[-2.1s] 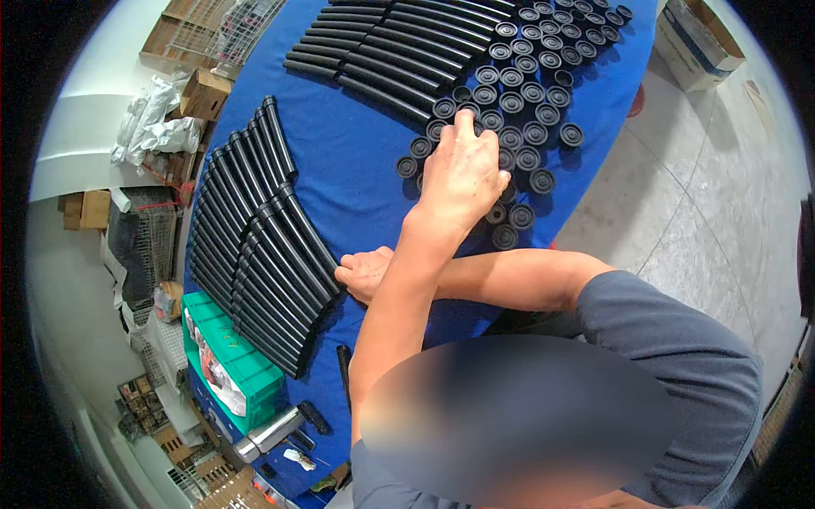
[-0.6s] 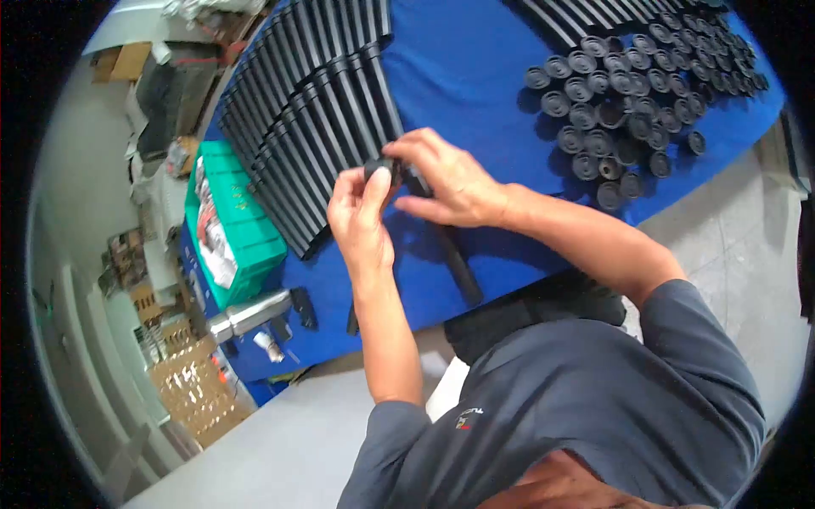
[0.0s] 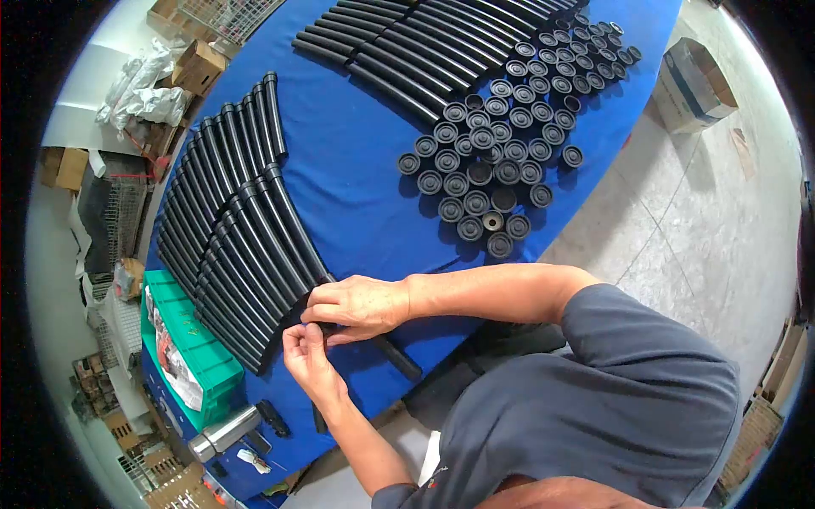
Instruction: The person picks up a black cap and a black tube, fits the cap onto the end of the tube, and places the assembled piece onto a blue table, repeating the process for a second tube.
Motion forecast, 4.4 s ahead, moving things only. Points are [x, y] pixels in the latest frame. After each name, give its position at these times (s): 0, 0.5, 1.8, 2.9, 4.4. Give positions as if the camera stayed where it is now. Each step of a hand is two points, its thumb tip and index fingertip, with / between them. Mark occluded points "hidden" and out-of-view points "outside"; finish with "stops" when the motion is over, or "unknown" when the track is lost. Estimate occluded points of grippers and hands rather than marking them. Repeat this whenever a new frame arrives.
black round cap: [318, 326] [336, 233] [334, 240] stops
black plastic tube: [318, 410] [318, 410] [329, 357] stops
left hand: [305, 323]/[309, 331] [292, 352]/[291, 351] [342, 361]/[315, 350] [302, 375]/[306, 355] [342, 387]/[359, 375]
right hand: [332, 344]/[308, 318] [349, 248]/[319, 227] [351, 348]/[324, 345] [357, 368]/[302, 357] [337, 355]/[329, 337]

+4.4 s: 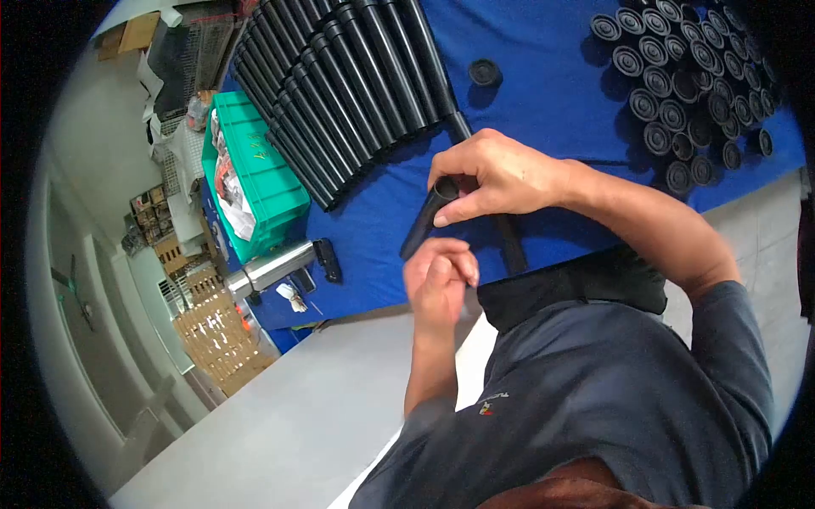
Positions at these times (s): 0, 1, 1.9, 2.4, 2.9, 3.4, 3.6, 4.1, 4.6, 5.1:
black round cap: [483, 73] [451, 97] [430, 174] [432, 172] [453, 162] [457, 160] [452, 163] [451, 165] stops
black plastic tube: [428, 219] [355, 220] [347, 226] [353, 222] [383, 208] [397, 202] [397, 204] [402, 198] stops
left hand: [438, 263]/[460, 251] [375, 212]/[362, 190] [390, 203]/[369, 187] [399, 190]/[382, 177] [412, 201]/[406, 168] [390, 214]/[384, 192] stops
right hand: [445, 220]/[440, 193] [468, 109]/[435, 76] [439, 193]/[415, 160] [441, 188]/[415, 157] [445, 190]/[432, 163] [454, 183]/[440, 155] [445, 185]/[430, 154] [449, 186]/[432, 159] [444, 192]/[442, 165] [445, 195]/[447, 165]

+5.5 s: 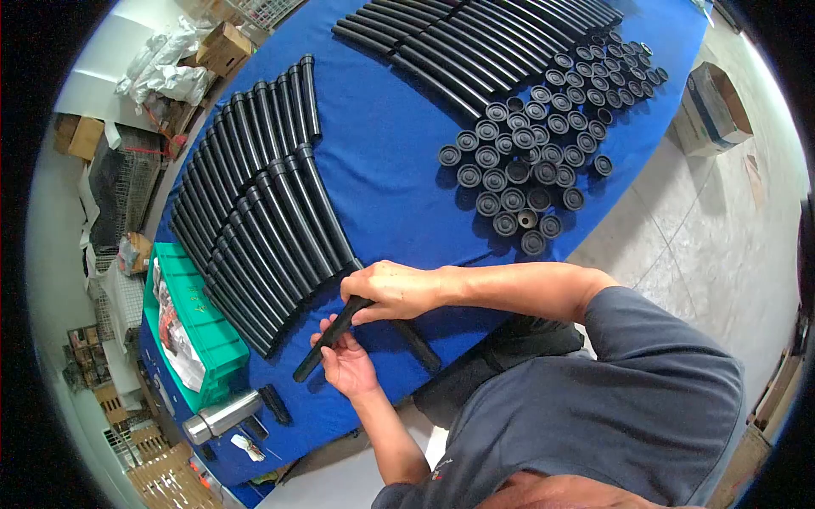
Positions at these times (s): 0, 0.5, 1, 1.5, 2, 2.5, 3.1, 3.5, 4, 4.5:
right hand: [358, 320]/[352, 300] [357, 320]/[356, 300] [358, 324]/[352, 303] [355, 328]/[348, 307] [361, 324]/[350, 304] [358, 319]/[348, 297] [342, 316]/[327, 277] [358, 320]/[348, 297] stops

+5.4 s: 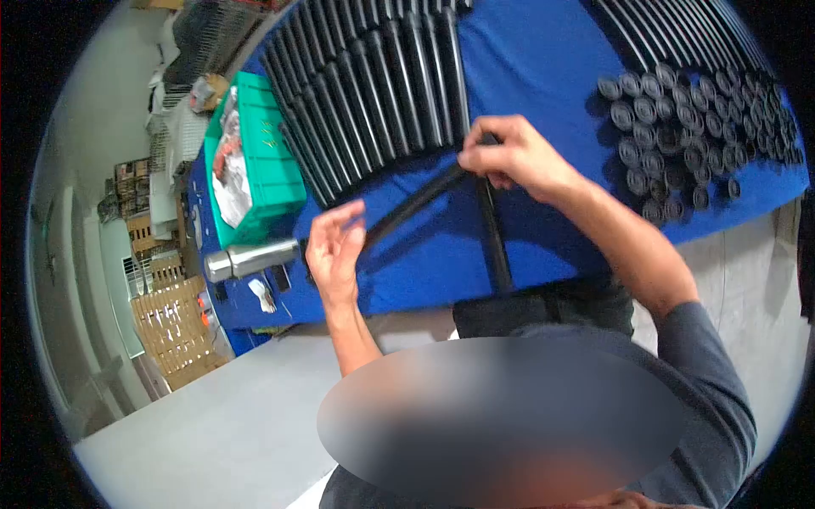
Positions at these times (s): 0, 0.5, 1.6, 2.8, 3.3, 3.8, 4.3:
black round cap: [488, 144] [487, 152] outside stops
black plastic tube: [414, 204] [429, 199] outside stops
black round cap: [688, 116] [688, 116] [688, 116] [688, 116] [688, 116] [690, 127] [534, 46]
left hand: [364, 228]/[351, 210] [420, 230]/[417, 200] outside outside [554, 79]/[552, 51] [676, 131]/[708, 126] [537, 61]/[531, 40]
right hand: [462, 157]/[467, 157] [463, 170]/[471, 172] [472, 132]/[490, 118] [476, 129]/[488, 122] [487, 130]/[484, 119] [473, 135]/[472, 117] [484, 131]/[490, 122]

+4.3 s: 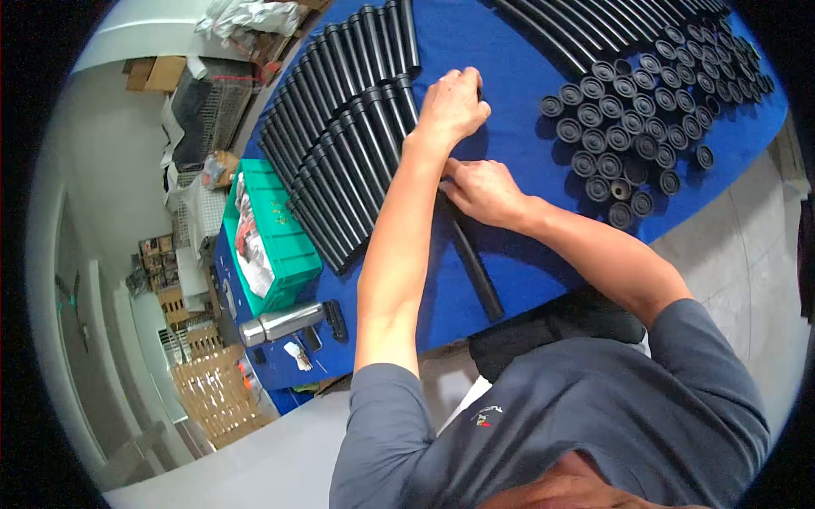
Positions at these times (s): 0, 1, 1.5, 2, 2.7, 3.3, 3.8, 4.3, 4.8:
black plastic tube: [469, 255] [440, 254] [435, 272] [434, 263] [423, 269] [426, 258] [414, 256] [418, 265] [413, 267]
left hand: [481, 103]/[472, 85] [449, 281]/[419, 257] [433, 290]/[426, 269] [439, 287]/[432, 268] [391, 280]/[411, 265] [427, 271]/[407, 254] [420, 264]/[408, 249] [425, 264]/[422, 242] [421, 270]/[415, 250]
right hand: [449, 184]/[453, 174] [448, 176]/[448, 168] [454, 277]/[421, 267] [448, 271]/[419, 260] [459, 286]/[415, 264] [441, 268]/[414, 253] [455, 271]/[398, 224] [465, 291]/[393, 245] [460, 293]/[394, 249]

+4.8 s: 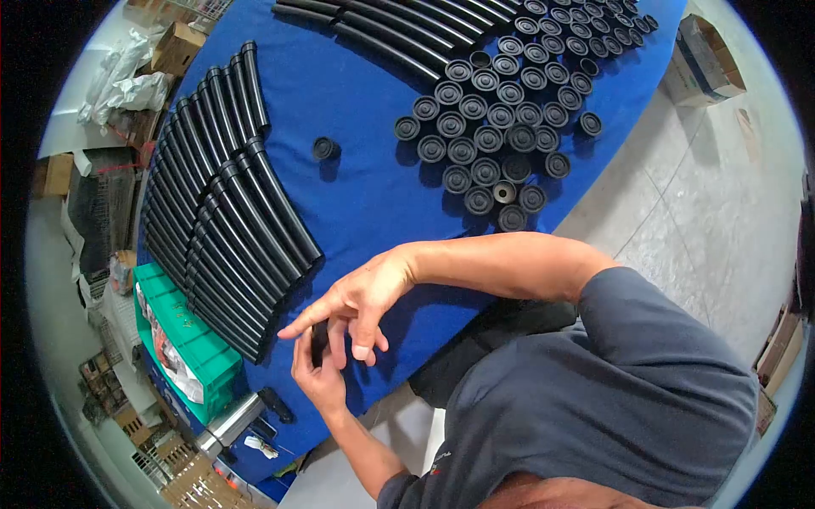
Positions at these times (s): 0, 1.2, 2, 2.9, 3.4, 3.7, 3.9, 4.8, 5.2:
left hand: [329, 341]/[315, 322] [331, 329]/[316, 313] [284, 344]/[274, 341] [335, 302]/[329, 299] [333, 345]/[323, 314] [338, 341]/[328, 312] [341, 345]/[325, 309] [336, 338]/[323, 306] [339, 340]/[330, 306]
right hand: [368, 363]/[290, 337] [359, 364]/[287, 314] [339, 321]/[302, 335] [337, 312]/[308, 303] [357, 351]/[335, 359] [357, 348]/[334, 356] [361, 351]/[338, 359] [360, 348]/[339, 353] [362, 347]/[340, 352]

